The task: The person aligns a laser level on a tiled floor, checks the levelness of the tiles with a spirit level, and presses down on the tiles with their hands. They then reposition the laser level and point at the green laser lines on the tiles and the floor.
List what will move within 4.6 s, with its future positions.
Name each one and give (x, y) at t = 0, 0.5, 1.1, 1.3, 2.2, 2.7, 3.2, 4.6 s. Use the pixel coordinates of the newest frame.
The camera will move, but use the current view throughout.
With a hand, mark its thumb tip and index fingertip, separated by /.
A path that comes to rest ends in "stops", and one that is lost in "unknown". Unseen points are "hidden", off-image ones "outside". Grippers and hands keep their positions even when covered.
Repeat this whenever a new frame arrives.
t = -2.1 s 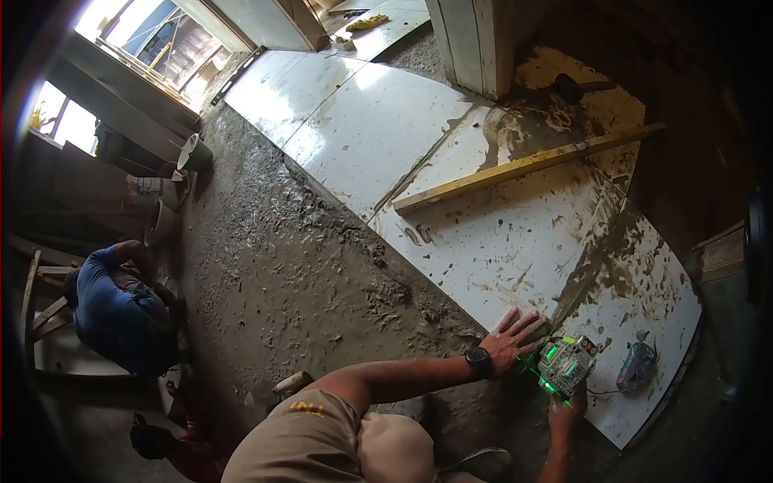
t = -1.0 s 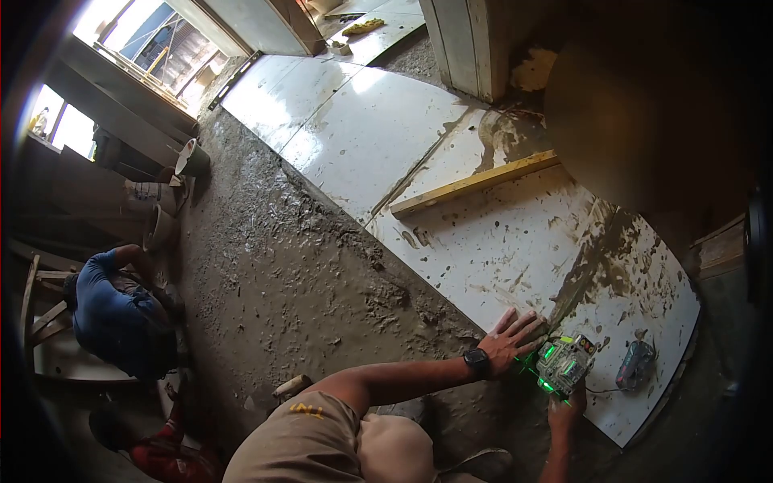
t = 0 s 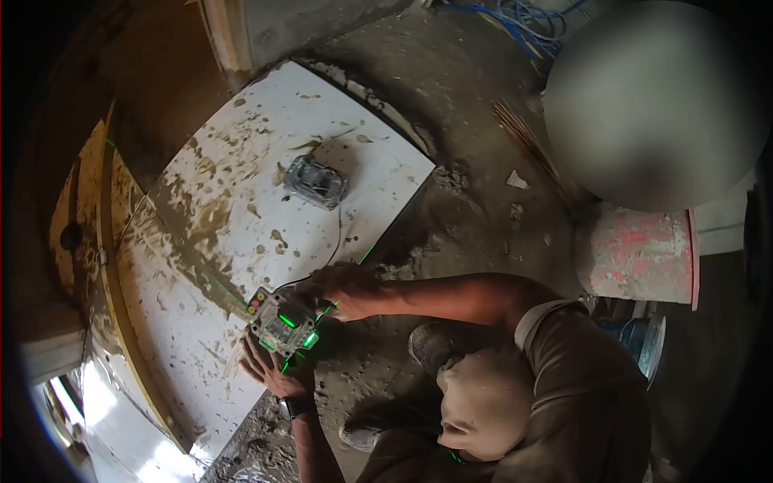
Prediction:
left hand: (298, 350)/(268, 337) (297, 353)/(275, 345) (376, 398)/(351, 378) (373, 395)/(350, 375) (335, 378)/(296, 359) (336, 376)/(292, 361) (338, 379)/(293, 364) (349, 381)/(313, 362)
right hand: (323, 312)/(299, 292) (321, 314)/(301, 292) (391, 361)/(374, 342) (384, 359)/(366, 339) (358, 340)/(337, 300) (357, 342)/(340, 303) (353, 342)/(337, 304) (371, 296)/(362, 257)

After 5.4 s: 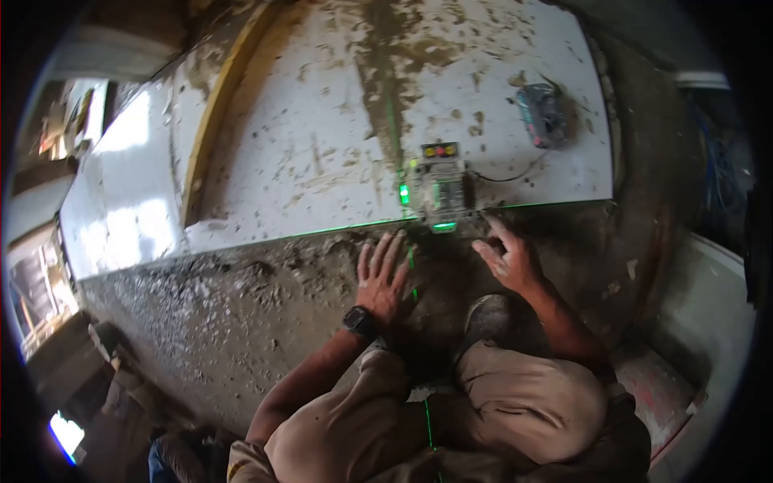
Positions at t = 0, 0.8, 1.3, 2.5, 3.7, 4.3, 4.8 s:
left hand: (416, 288)/(413, 247) (426, 285)/(416, 242) (425, 283)/(416, 240) (421, 270)/(406, 233) (428, 270)/(410, 230) (421, 271)/(406, 227) (421, 275)/(409, 227)
right hand: (477, 245)/(486, 218) (594, 115)/(604, 102) (588, 126)/(598, 112) (586, 123)/(599, 105) (577, 110)/(594, 92) (575, 116)/(594, 97) (574, 117)/(593, 98)

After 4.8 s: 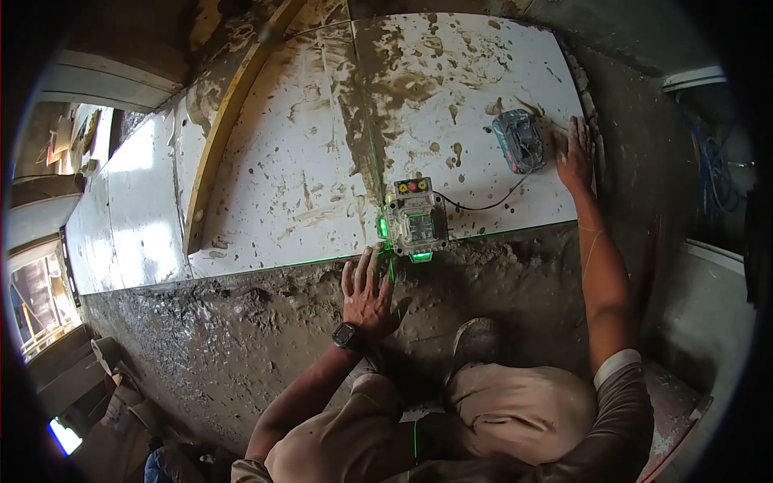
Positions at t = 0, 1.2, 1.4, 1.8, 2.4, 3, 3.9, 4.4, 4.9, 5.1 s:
left hand: (406, 301)/(392, 257) (403, 297)/(390, 261) (402, 298)/(388, 258) (403, 291)/(384, 255) (409, 280)/(383, 245) (406, 284)/(386, 229) (407, 285)/(395, 228) (407, 285)/(398, 228) unknown
right hand: (554, 138)/(572, 117) (563, 149)/(573, 127) (561, 168)/(571, 153) (544, 208)/(553, 192) (482, 246)/(491, 221) (453, 244)/(453, 231) stops

